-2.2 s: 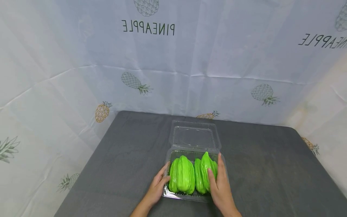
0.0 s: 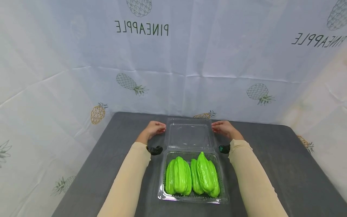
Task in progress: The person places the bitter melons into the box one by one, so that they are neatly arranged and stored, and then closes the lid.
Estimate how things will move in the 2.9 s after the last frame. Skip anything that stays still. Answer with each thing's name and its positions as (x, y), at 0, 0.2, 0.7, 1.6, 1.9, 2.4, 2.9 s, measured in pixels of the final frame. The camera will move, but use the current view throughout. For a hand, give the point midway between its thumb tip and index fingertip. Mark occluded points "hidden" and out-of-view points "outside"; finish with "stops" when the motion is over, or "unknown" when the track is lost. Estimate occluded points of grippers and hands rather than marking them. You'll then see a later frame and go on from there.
clear plastic clamshell box: (191, 161) (192, 160) (193, 158) (190, 169) stops
left hand: (165, 127) (166, 123) (163, 122) (157, 169) (157, 178) (158, 181) (159, 190)
right hand: (213, 126) (215, 122) (221, 121) (227, 183) (224, 190) stops

